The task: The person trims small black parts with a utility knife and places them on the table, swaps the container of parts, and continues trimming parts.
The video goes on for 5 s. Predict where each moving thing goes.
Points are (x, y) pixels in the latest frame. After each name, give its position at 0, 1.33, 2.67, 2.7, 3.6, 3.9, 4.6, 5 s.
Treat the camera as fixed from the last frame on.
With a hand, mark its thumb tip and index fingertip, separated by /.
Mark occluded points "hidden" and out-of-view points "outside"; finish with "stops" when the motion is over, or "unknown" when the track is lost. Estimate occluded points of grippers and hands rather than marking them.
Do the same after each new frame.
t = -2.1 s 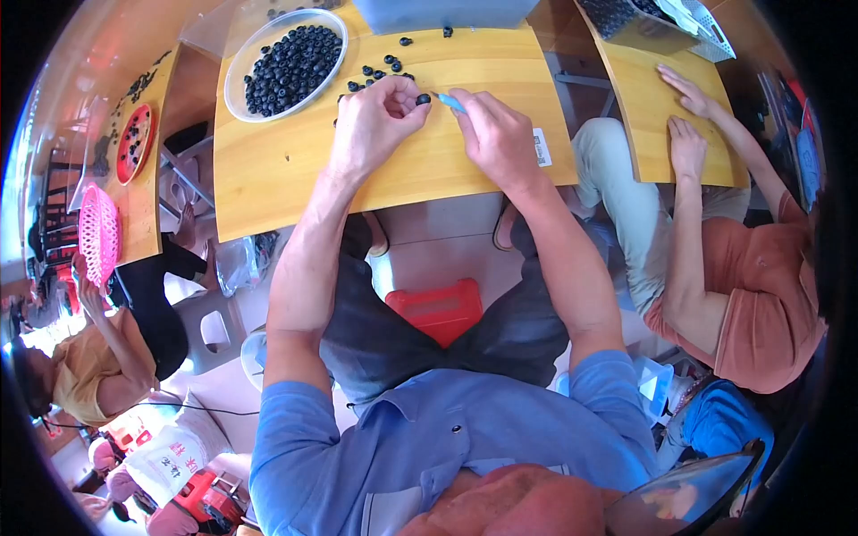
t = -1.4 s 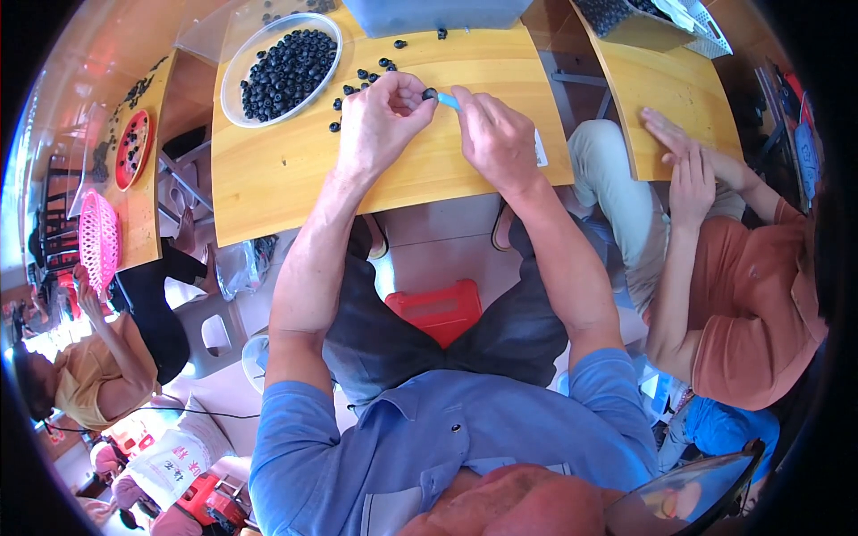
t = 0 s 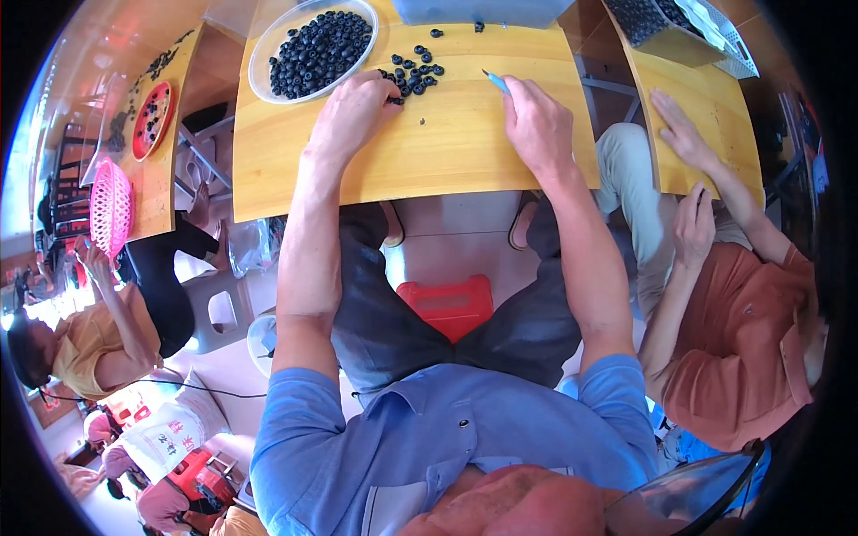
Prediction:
blue utility knife: (499, 83) (496, 93) (498, 79) (498, 80) (495, 94) (479, 103) (500, 100) (500, 91)
small black part: (398, 100) (462, 85) hidden hidden hidden hidden hidden hidden
small black part: hidden hidden (365, 110) (365, 110) (397, 107) (456, 110) (478, 93) (466, 85)
left hand: (395, 104)/(395, 92) (464, 95)/(450, 82) (344, 53)/(327, 38) (333, 53)/(315, 38) (402, 112)/(387, 103) (460, 118)/(449, 105) (476, 106)/(466, 88) (469, 95)/(458, 83)
right hand: (506, 93)/(506, 81) (499, 100)/(496, 84) (503, 90)/(504, 79) (504, 90)/(505, 79) (487, 100)/(487, 86) (466, 103)/(455, 100) (487, 91)/(472, 86) (494, 93)/(493, 76)

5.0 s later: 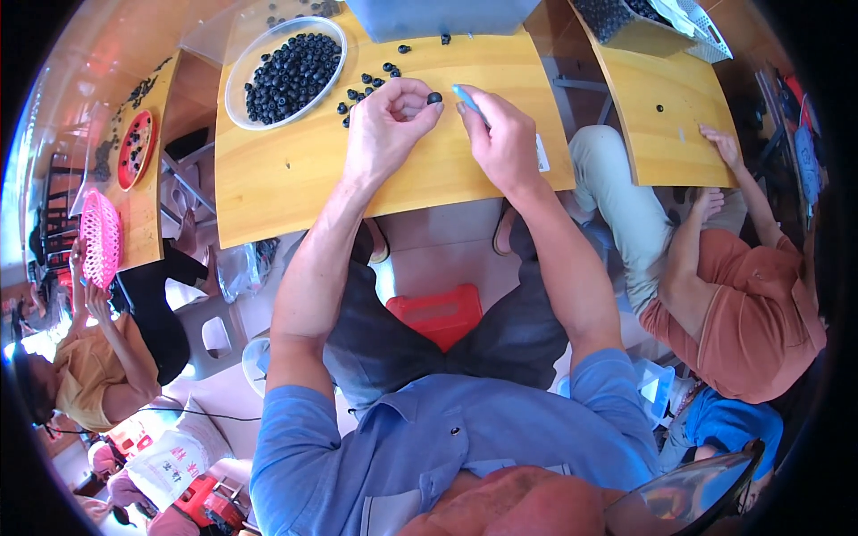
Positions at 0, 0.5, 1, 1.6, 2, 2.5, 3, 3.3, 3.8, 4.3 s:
blue utility knife: (468, 100) (452, 105) (451, 103) (469, 98) (471, 95) (462, 94) (451, 94) (450, 107) (457, 104) (458, 102)
small black part: hidden hidden hidden (353, 124) (350, 114) (346, 118) (378, 107) (421, 116) (432, 103) (430, 100)
left hand: (438, 107)/(427, 96) (431, 105)/(423, 93) (431, 105)/(420, 93) (299, 72)/(286, 64) (349, 122)/(340, 111) (349, 127)/(337, 114) (379, 117)/(371, 101) (419, 127)/(419, 109) (434, 114)/(436, 90) (433, 111)/(419, 98)
right hand: (462, 103)/(460, 86) (461, 111)/(459, 94) (464, 110)/(461, 91) (480, 107)/(477, 95) (483, 104)/(482, 94) (474, 104)/(475, 97) (448, 104)/(446, 91) (436, 103)/(426, 102) (441, 103)/(431, 100) (443, 101)/(433, 102)

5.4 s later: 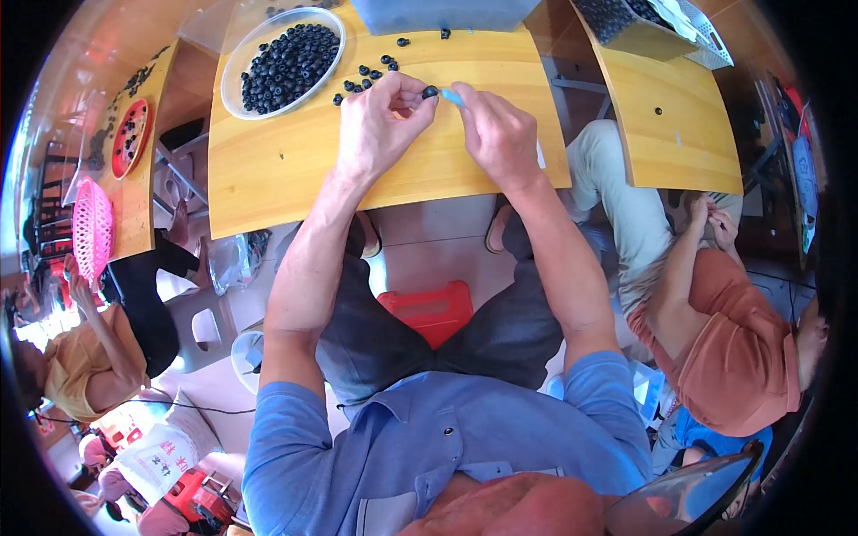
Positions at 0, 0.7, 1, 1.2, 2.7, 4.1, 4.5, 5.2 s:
blue utility knife: (453, 98) (468, 80) (462, 85) (464, 88) (434, 100) (458, 80) (452, 87) (462, 91)
small black part: hidden (340, 101) (352, 101) (360, 108) (414, 92) hidden hidden hidden
small black part: hidden hidden hidden hidden hidden (375, 103) (413, 94) (440, 93)
left hand: (430, 100)/(418, 91) (315, 78)/(304, 64) (359, 105)/(353, 93) (361, 111)/(357, 101) (413, 99)/(406, 88) (376, 111)/(370, 98) (415, 103)/(416, 84) (439, 102)/(440, 83)
right hand: (464, 105)/(458, 87) (478, 96)/(474, 77) (472, 99)/(469, 79) (472, 101)/(470, 81) (452, 113)/(442, 87) (477, 95)/(470, 76) (443, 94)/(433, 86) (443, 95)/(438, 95)

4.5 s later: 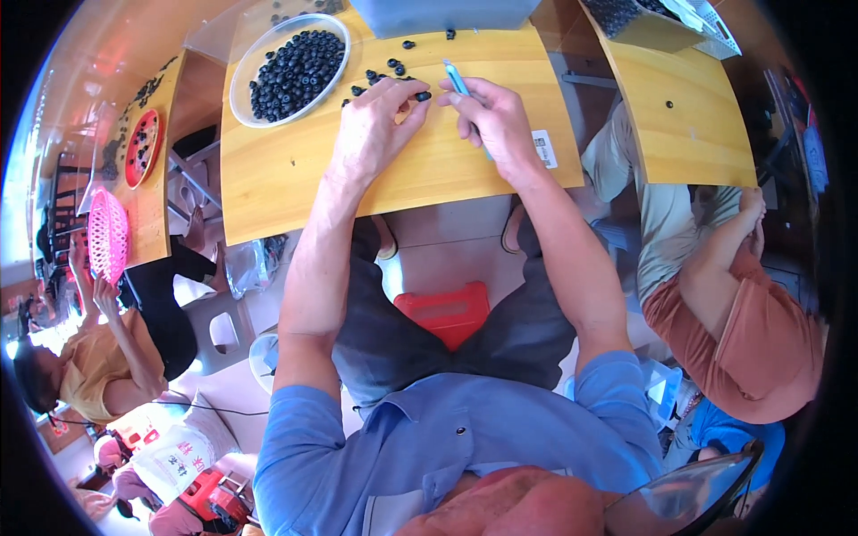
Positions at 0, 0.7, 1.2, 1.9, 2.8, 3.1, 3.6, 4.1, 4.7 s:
blue utility knife: (461, 88) (471, 93) (464, 90) (457, 78) (469, 83) (475, 87) (467, 92) (451, 106) (452, 99)
small black part: (422, 96) (449, 95) (438, 84) (423, 79) hidden hidden hidden hidden hidden
small black part: hidden hidden hidden hidden (405, 108) (409, 115) (403, 120) (425, 97) (435, 93)
left hand: (424, 105)/(424, 87) (449, 104)/(448, 85) (438, 93)/(428, 82) (424, 87)/(413, 76) (397, 112)/(405, 104) (404, 112)/(410, 105) (400, 121)/(400, 112) (422, 111)/(417, 100) (437, 101)/(427, 91)
right hand: (452, 95)/(442, 88) (452, 96)/(447, 97) (473, 98)/(470, 79) (478, 96)/(468, 71) (483, 95)/(477, 81) (487, 98)/(483, 84) (479, 103)/(474, 88) (464, 116)/(459, 99) (475, 111)/(463, 90)

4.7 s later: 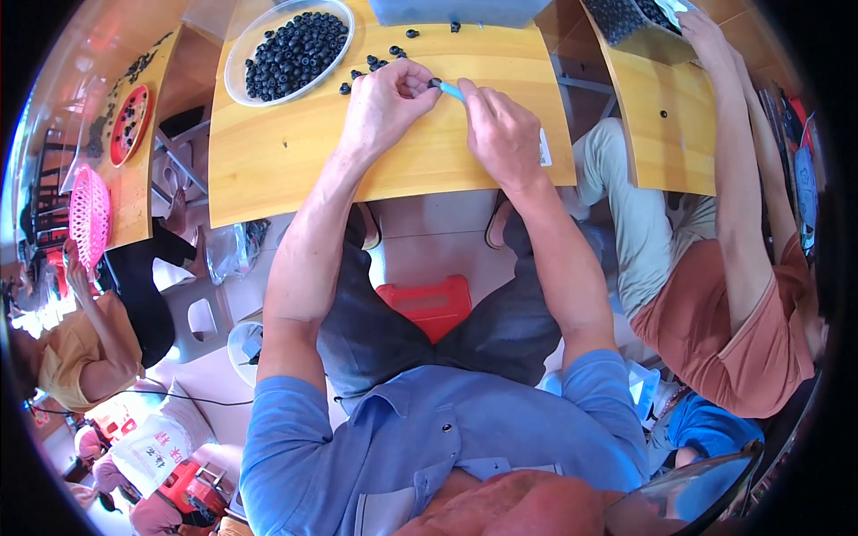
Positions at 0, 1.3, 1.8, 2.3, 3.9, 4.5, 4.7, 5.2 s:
blue utility knife: (452, 90) (470, 80) (468, 84) (457, 92) (472, 72) (464, 77) (459, 79) (457, 83)
small black part: hidden (346, 89) (362, 103) (360, 109) (410, 71) hidden hidden hidden
left hand: (436, 91)/(426, 81) (348, 96)/(343, 83) (366, 107)/(353, 96) (360, 115)/(352, 105) (408, 79)/(399, 66) (355, 81)/(348, 78) (362, 81)/(349, 79) (369, 104)/(354, 100)
right hand: (473, 104)/(464, 82) (486, 93)/(481, 76) (484, 96)/(479, 81) (472, 102)/(468, 89) (489, 88)/(484, 72) (478, 88)/(474, 75) (475, 90)/(472, 77) (471, 95)/(468, 84)

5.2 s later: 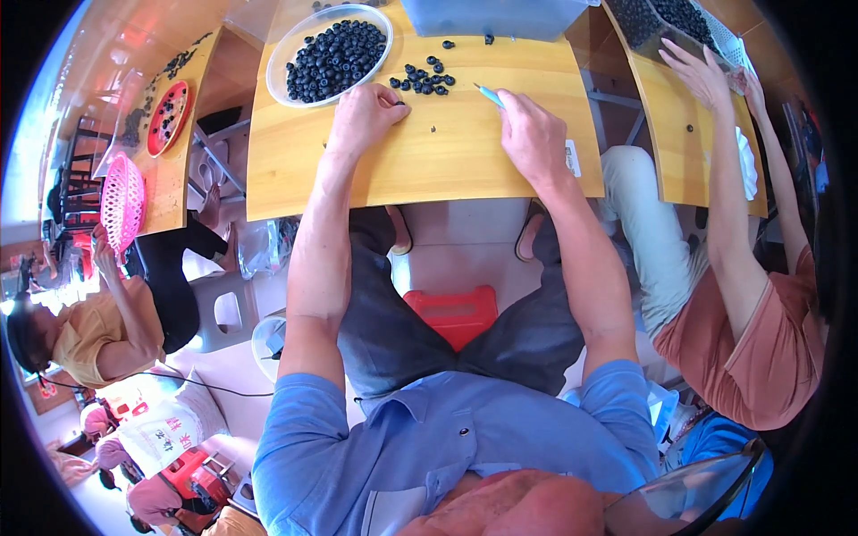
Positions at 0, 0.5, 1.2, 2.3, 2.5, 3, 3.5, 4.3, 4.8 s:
blue utility knife: (491, 95) (469, 108) (469, 104) (503, 83) (502, 81) (499, 84) (492, 88) (476, 102) (476, 104)
small black part: (401, 105) (397, 111) (447, 89) (437, 78) hidden hidden hidden hidden hidden
small black part: hidden hidden hidden hidden hidden (400, 92) (409, 106) (449, 96) (456, 95)
left hand: (406, 112)/(392, 107) (397, 117)/(394, 107) (450, 97)/(437, 86) (437, 87)/(428, 71) (339, 60)/(325, 46) (400, 98)/(400, 83) (410, 109)/(408, 99) (451, 105)/(444, 93) (457, 101)/(447, 91)
right hand: (504, 107)/(501, 96) (486, 119)/(480, 107) (488, 114)/(482, 97) (520, 100)/(515, 81) (519, 97)/(513, 79) (515, 98)/(512, 82) (510, 103)/(506, 87) (495, 113)/(486, 95) (499, 116)/(489, 95)

